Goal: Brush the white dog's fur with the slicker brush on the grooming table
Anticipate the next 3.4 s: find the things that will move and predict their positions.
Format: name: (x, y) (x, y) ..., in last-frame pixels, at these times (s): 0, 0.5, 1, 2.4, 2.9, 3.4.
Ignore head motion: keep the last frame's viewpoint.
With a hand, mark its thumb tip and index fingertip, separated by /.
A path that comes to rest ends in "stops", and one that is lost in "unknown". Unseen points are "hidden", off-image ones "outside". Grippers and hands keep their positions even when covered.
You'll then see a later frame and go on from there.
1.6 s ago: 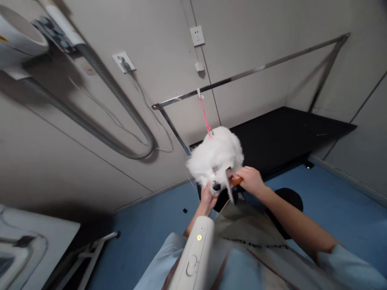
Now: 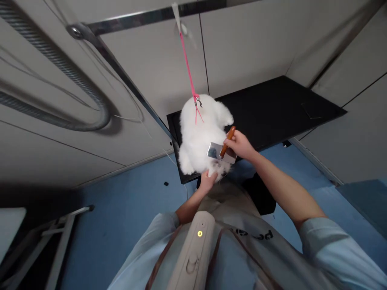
slicker brush with wooden handle: (223, 150) (224, 108) (203, 139) (229, 144) (240, 150) (234, 162)
fluffy white dog: (203, 135) (203, 139) hidden (210, 135) (212, 136) (211, 139)
right hand: (231, 128)/(235, 125) (216, 114)/(217, 113) (205, 126)/(205, 126) (223, 146)/(228, 147) (234, 142)/(238, 146) (241, 161)/(243, 165)

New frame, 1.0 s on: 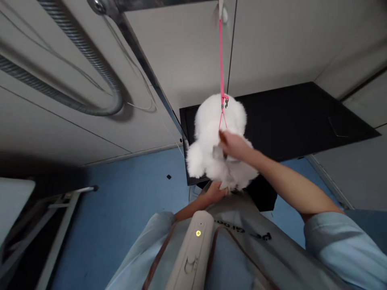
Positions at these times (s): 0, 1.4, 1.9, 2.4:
slicker brush with wooden handle: (221, 147) (246, 154) (259, 164) (251, 177)
right hand: (226, 133)/(226, 132) (240, 156)/(244, 157) (254, 154)/(257, 159) (259, 178)/(260, 182)

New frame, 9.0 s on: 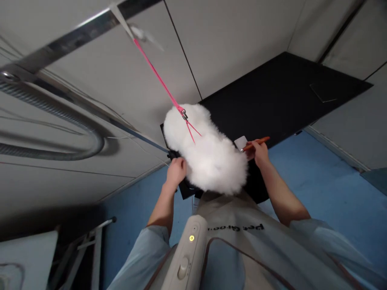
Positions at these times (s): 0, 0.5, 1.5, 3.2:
slicker brush with wooden handle: (248, 147) (252, 158) (237, 151) (213, 165)
right hand: (243, 141)/(246, 143) (256, 150)/(256, 153) (231, 150)/(235, 152) (214, 151)/(217, 153)

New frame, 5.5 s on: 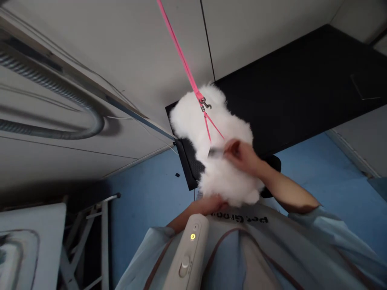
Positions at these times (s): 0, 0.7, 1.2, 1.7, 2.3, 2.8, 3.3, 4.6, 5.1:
slicker brush with wooden handle: (221, 152) (240, 145) (231, 167) (254, 141) (231, 147) (228, 182) (254, 147) (258, 151) (249, 152)
fluffy white dog: (218, 143) (216, 146) (214, 144) (215, 150) (214, 148) (215, 146) (213, 150) (213, 135) (226, 119)
left hand: (222, 203)/(224, 206) (223, 202)/(222, 204) (213, 192)/(216, 193) (215, 180)/(213, 179) (221, 194)/(217, 198) (212, 185)/(207, 189) (198, 172)/(196, 181) (208, 148)/(213, 156) (202, 125)/(216, 125)
right hand: (224, 149)/(228, 149) (236, 144)/(238, 145) (233, 145)/(237, 144) (252, 134)/(254, 139) (229, 143)/(233, 143) (231, 159)/(234, 158) (243, 155)/(245, 155) (257, 147)/(257, 147) (242, 161)/(239, 158)

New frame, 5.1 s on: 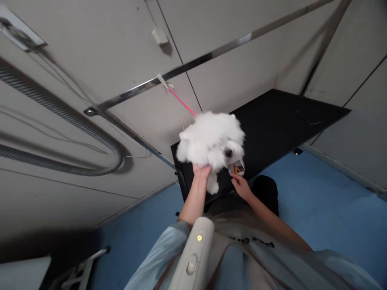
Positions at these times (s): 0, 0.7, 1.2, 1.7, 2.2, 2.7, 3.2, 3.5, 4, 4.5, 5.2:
slicker brush with wooden handle: (236, 170) (218, 124) (233, 122) (211, 138) (219, 145) (227, 157) (225, 154) (231, 151) (246, 143) (216, 148) (227, 159)
fluffy white dog: (210, 145) (211, 140) (214, 135) (218, 131) (214, 132) (214, 130) (215, 131) (214, 134) (210, 135) (209, 138) (212, 144)
left hand: (195, 151)/(204, 149) (198, 139)/(188, 131) (211, 95)/(207, 107) (189, 77)/(191, 92) (181, 82)/(181, 95) (179, 85)/(181, 99) (178, 80)/(180, 95) (170, 88)/(174, 100) (162, 105)/(165, 113) (166, 118)/(172, 131) (171, 133)/(178, 148)
right hand: (232, 178)/(230, 176) (211, 138)/(208, 136) (222, 130)/(218, 126) (214, 153)/(208, 153) (219, 149)/(210, 145) (227, 157)/(221, 150) (230, 152)/(227, 151) (235, 151)/(233, 153) (241, 143)/(241, 146) (230, 146)/(225, 146) (229, 161)/(225, 161)

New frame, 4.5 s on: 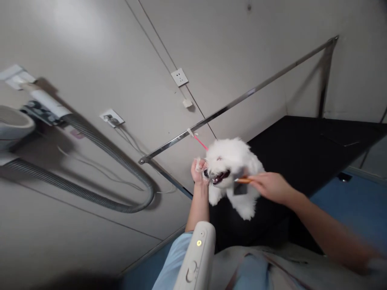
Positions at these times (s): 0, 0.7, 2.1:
slicker brush with wooden handle: (241, 181) (254, 193) (244, 188)
fluffy white dog: (233, 172) (236, 177) (241, 158)
left hand: (195, 157)/(200, 168) (199, 170)/(205, 183) (204, 130)/(206, 136)
right hand: (255, 178)/(250, 178) (257, 195)/(252, 195) (238, 185)/(240, 192)

